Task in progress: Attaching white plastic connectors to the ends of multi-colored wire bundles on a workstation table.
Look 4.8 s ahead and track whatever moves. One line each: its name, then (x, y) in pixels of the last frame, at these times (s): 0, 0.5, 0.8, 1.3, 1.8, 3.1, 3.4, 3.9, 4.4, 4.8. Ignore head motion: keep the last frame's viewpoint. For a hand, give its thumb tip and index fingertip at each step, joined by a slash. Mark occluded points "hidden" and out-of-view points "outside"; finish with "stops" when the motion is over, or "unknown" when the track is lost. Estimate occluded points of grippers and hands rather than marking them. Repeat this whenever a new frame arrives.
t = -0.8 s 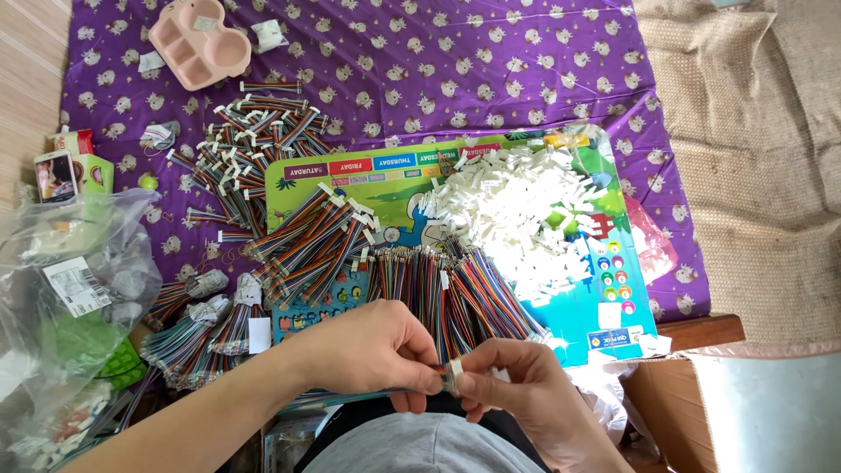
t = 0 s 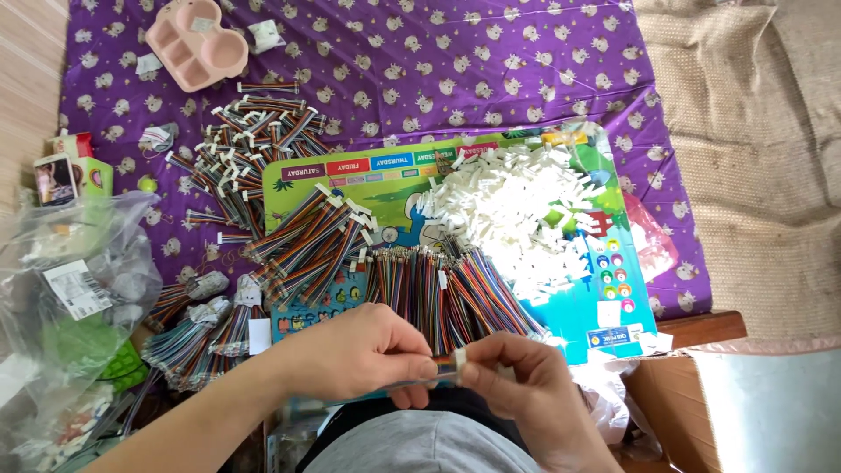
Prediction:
multicolored wire bundle with white connector: (394, 378) (389, 355) (382, 329) (379, 328) (325, 250) (318, 249) stops
multicolored wire bundle: hidden hidden hidden hidden hidden (471, 293) (473, 293) (464, 302) (450, 313) (444, 318)
left hand: (438, 373)/(429, 398) (445, 361)/(416, 380) (438, 349)/(426, 345) (440, 349)/(429, 354) (366, 250)/(362, 255) (488, 345)/(506, 345) (471, 330)/(501, 329) (472, 368)/(502, 346) (468, 306)/(479, 313) (437, 255)/(455, 262)
right hand: (461, 372)/(460, 369) (458, 359)/(458, 355) (470, 341)/(467, 340) (469, 341)/(464, 339) (523, 317)/(520, 331) (490, 355)/(483, 361) (477, 357)/(500, 376) (471, 369)/(472, 384) (456, 377)/(475, 405) (458, 378)/(440, 384)

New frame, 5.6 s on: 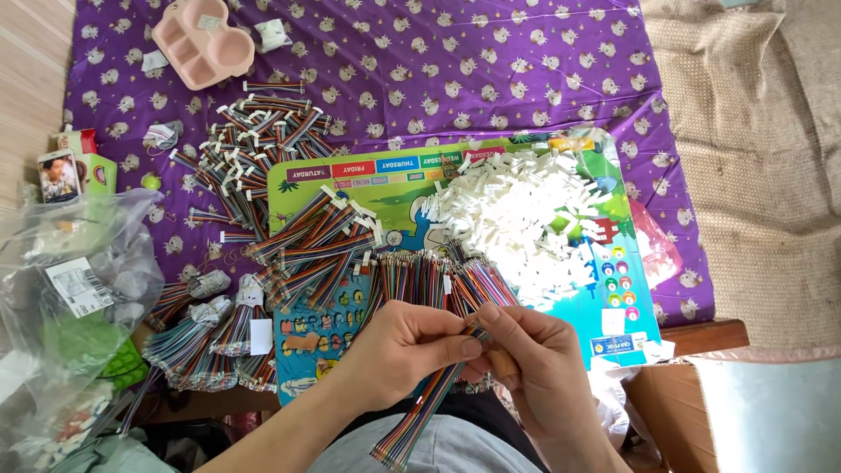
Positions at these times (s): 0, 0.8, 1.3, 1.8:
multicolored wire bundle: (428, 395) (414, 395) (411, 357) (397, 395)
white plastic connector: hidden hidden (483, 332) (470, 356)
left hand: (483, 345)/(487, 360) (475, 345)/(487, 358) (453, 335)/(456, 352) (458, 369)/(466, 376)
right hand: (487, 309)/(467, 325) (478, 316)/(459, 321) (480, 343)/(472, 314) (477, 362)/(454, 340)

